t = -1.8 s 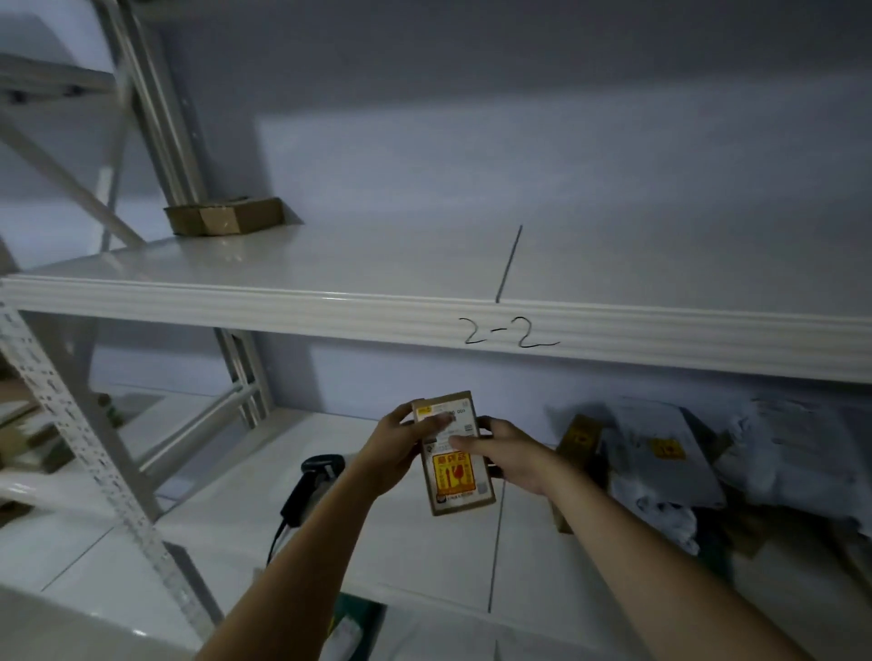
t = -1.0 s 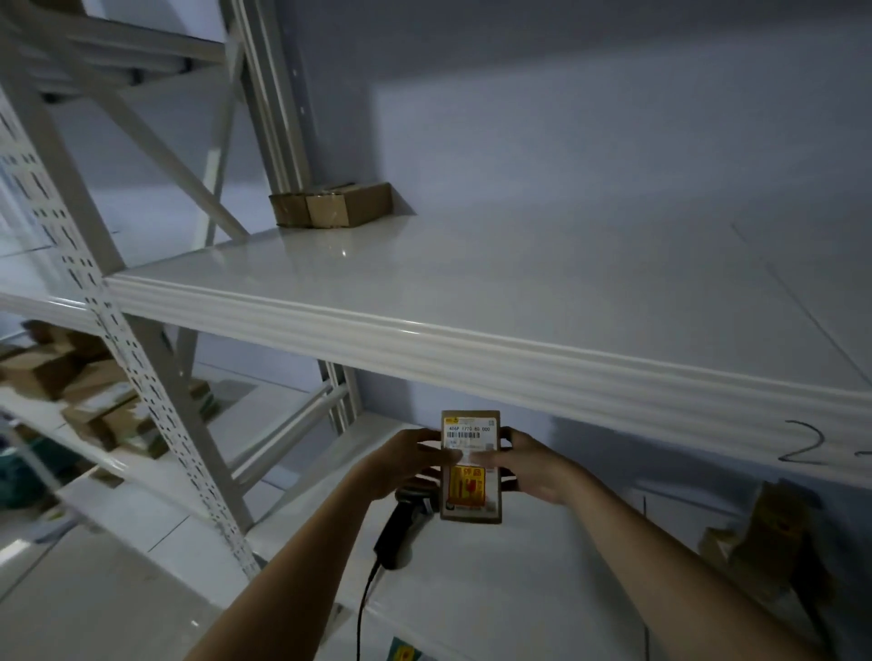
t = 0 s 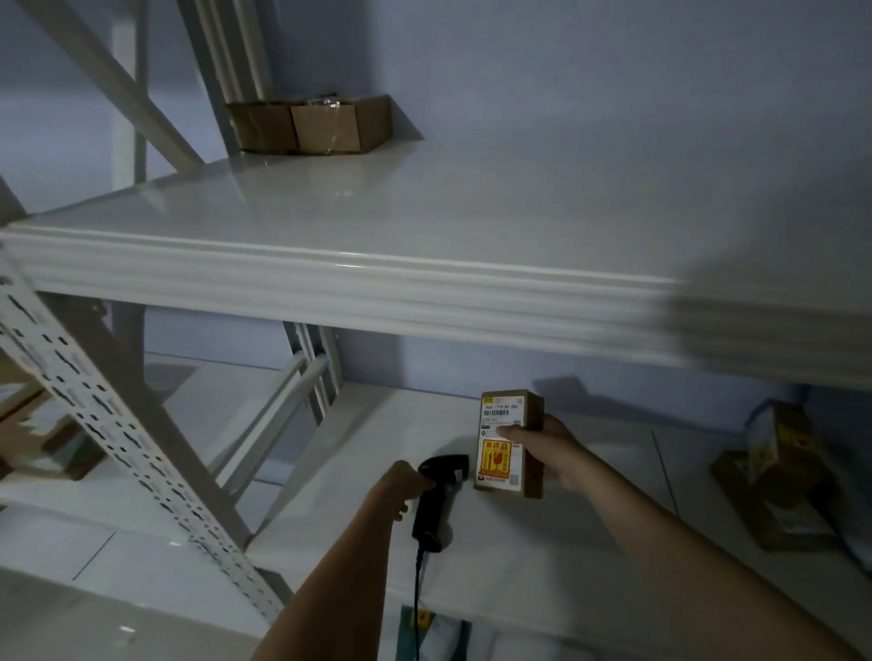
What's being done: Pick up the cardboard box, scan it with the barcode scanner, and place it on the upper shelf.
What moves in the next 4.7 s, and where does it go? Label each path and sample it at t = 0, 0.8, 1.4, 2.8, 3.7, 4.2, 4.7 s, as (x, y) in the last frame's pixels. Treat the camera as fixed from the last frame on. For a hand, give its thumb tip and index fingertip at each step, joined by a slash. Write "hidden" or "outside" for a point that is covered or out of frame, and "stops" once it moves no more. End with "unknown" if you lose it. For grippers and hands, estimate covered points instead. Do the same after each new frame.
cardboard box with white label and yellow fragile sticker: (510, 443) (520, 437) (533, 422) (547, 427) (554, 429) (539, 440) (530, 439)
black corded barcode scanner: (435, 497) (431, 442) (455, 411) (465, 420) (464, 422) (438, 475) (419, 477)
left hand: (436, 481)/(417, 490) (446, 438)/(444, 440) (478, 403)/(471, 416) (487, 410)/(488, 403) (484, 412)/(485, 408) (444, 486)/(445, 486) (421, 483)/(411, 489)
right hand: (498, 434)/(499, 423) (506, 434)/(517, 416) (520, 424)/(533, 399) (534, 426)/(547, 407) (540, 427)/(548, 406) (531, 434)/(538, 417) (521, 430)/(547, 418)

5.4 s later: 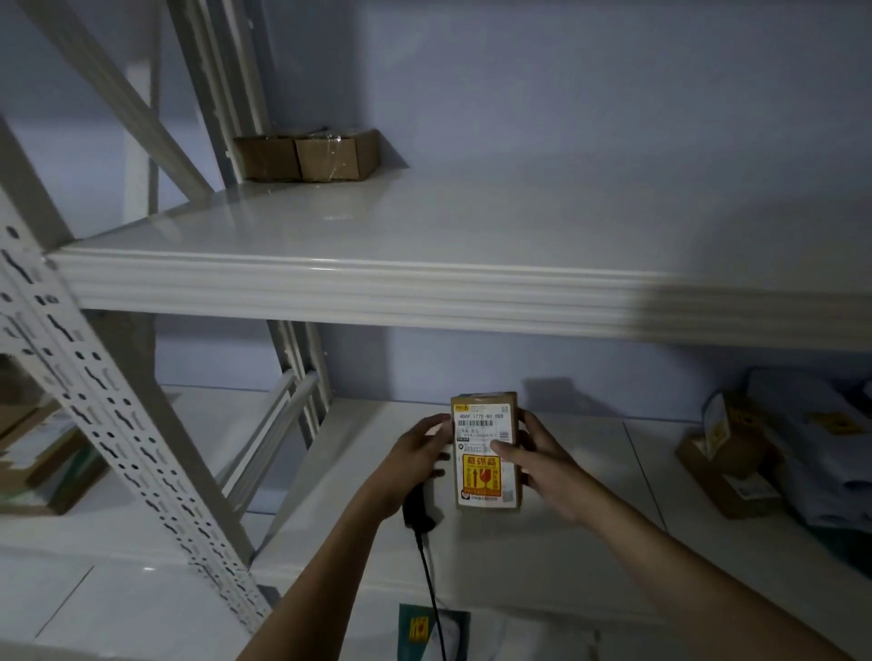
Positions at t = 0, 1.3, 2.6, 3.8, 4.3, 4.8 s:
cardboard box with white label and yellow fragile sticker: (486, 451) (498, 388) (422, 196) (403, 169) (402, 165) (405, 153)
left hand: (453, 424)/(456, 421) (499, 464)/(486, 340) (389, 207)/(380, 173) (380, 152)/(356, 143) (371, 143)/(355, 139) (484, 117)/(490, 133)
right hand: (490, 447)/(495, 414) (517, 458)/(526, 350) (381, 197)/(406, 178) (394, 162)/(420, 138) (386, 159)/(417, 143) (515, 124)/(566, 103)

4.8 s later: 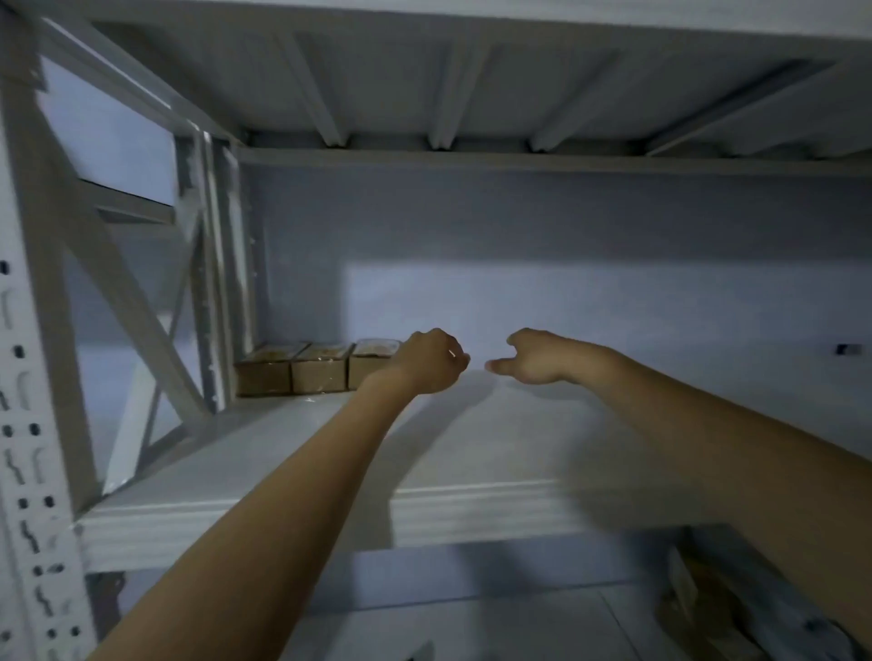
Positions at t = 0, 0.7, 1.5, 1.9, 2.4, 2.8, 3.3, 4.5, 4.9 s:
cardboard box with two yellow fragile stickers: (695, 583) (695, 583) (695, 583) (695, 583) (710, 586) (731, 584) (737, 619) outside outside
left hand: (462, 354)/(464, 361) (783, 387)/(766, 397) outside (745, 587)/(715, 580) (738, 582)/(730, 590) (755, 595)/(746, 589) (797, 630)/(763, 625) outside outside/(497, 659)
right hand: (484, 359)/(512, 338) (789, 400)/(800, 374) outside (792, 573)/(795, 583) (733, 582)/(735, 601) (744, 575)/(746, 587) (818, 650)/(783, 632) outside outside/(504, 645)

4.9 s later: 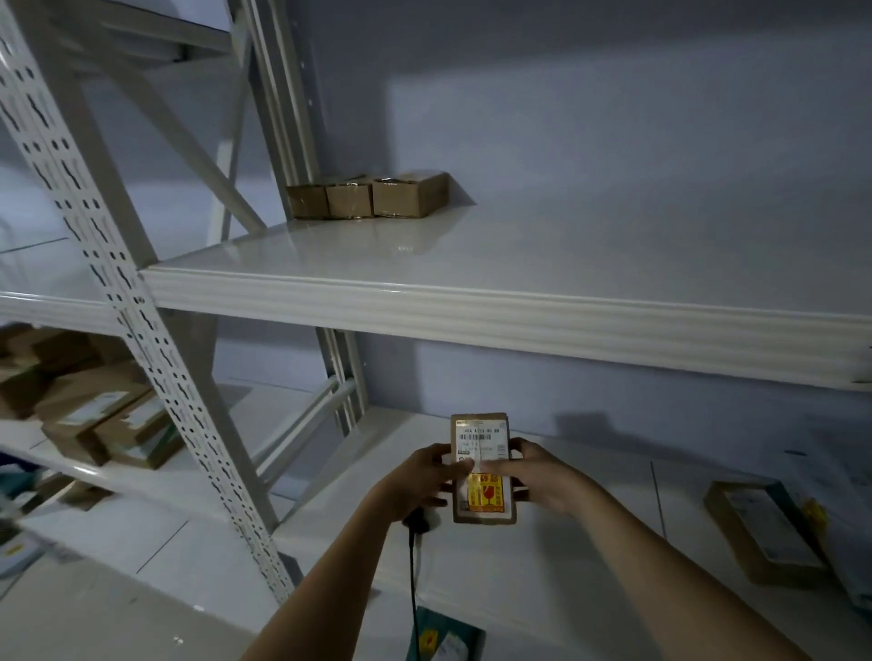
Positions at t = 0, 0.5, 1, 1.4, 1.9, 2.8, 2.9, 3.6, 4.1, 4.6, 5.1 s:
black corded barcode scanner: (416, 518) (416, 518) (415, 485) (428, 494) (409, 434) (409, 424) (413, 426) (418, 425) (416, 428) (427, 475) (439, 495)
cardboard box with two yellow fragile stickers: (482, 467) (482, 454) (473, 472) (490, 483) (486, 456) (503, 433) (501, 433) (494, 441) (494, 443) (520, 453) (526, 467)
left hand: (473, 466)/(467, 456) (413, 473)/(406, 481) (421, 501)/(408, 506) (430, 510)/(416, 502) (417, 447)/(418, 439) (422, 428)/(415, 432) (425, 429)/(420, 432) (428, 430)/(427, 422) (428, 431)/(427, 428) (429, 487)/(428, 481) (443, 496)/(431, 497)
right hand: (476, 472)/(483, 451) (468, 454)/(474, 443) (464, 463)/(472, 463) (480, 476)/(493, 471) (474, 456)/(493, 446) (486, 437)/(509, 416) (485, 437)/(506, 416) (478, 443)/(497, 423) (480, 446)/(500, 425) (507, 452)/(527, 440) (520, 466)/(533, 450)

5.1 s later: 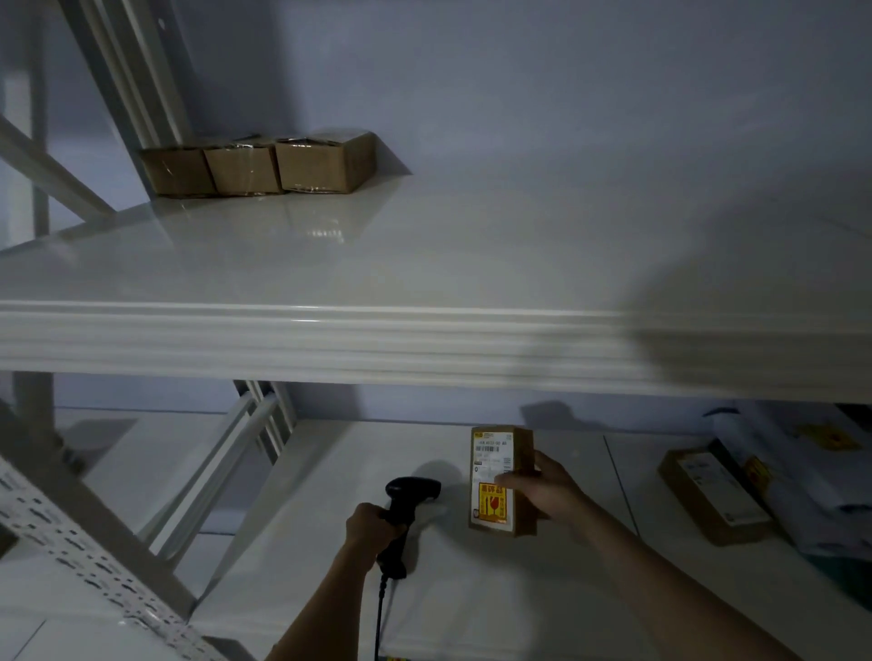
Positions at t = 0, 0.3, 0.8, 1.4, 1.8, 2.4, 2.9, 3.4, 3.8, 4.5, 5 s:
cardboard box with two yellow fragile stickers: (501, 480) (489, 464) (456, 496) (463, 513) (569, 457) (594, 122) (450, 191) (410, 184) (387, 176) (396, 164) (387, 161)
left hand: (406, 523)/(393, 526) (383, 535)/(371, 538) (379, 511)/(382, 493) (422, 624)/(418, 513) outside/(557, 460) (868, 11)/outside (463, 193)/(415, 155) (393, 171)/(381, 154) (364, 161)/(354, 140) (373, 181)/(358, 97) (516, 167)/(496, 119)
right hand: (496, 481)/(505, 458) (488, 462)/(498, 449) (472, 533)/(462, 465) (492, 628)/(486, 491) outside/(683, 405) outside (472, 125)/(490, 160) (421, 180)/(433, 163) (395, 169)/(405, 144) (399, 164)/(421, 108) (510, 174)/(549, 142)

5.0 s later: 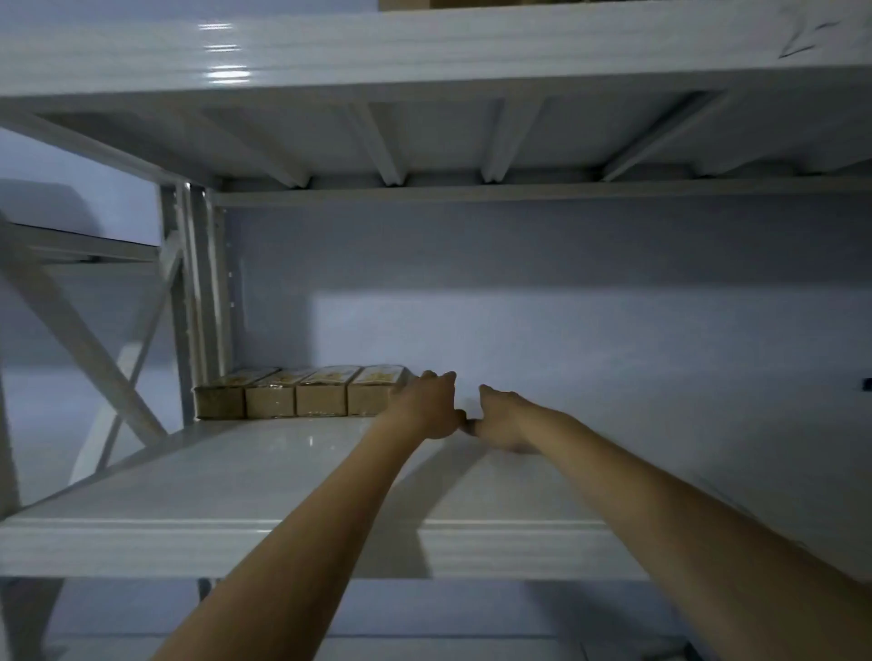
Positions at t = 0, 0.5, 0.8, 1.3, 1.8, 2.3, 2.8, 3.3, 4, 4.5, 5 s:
left hand: (463, 410)/(450, 378) outside outside outside outside outside outside outside outside outside outside
right hand: (458, 418)/(483, 393) outside outside outside outside outside outside outside outside outside outside

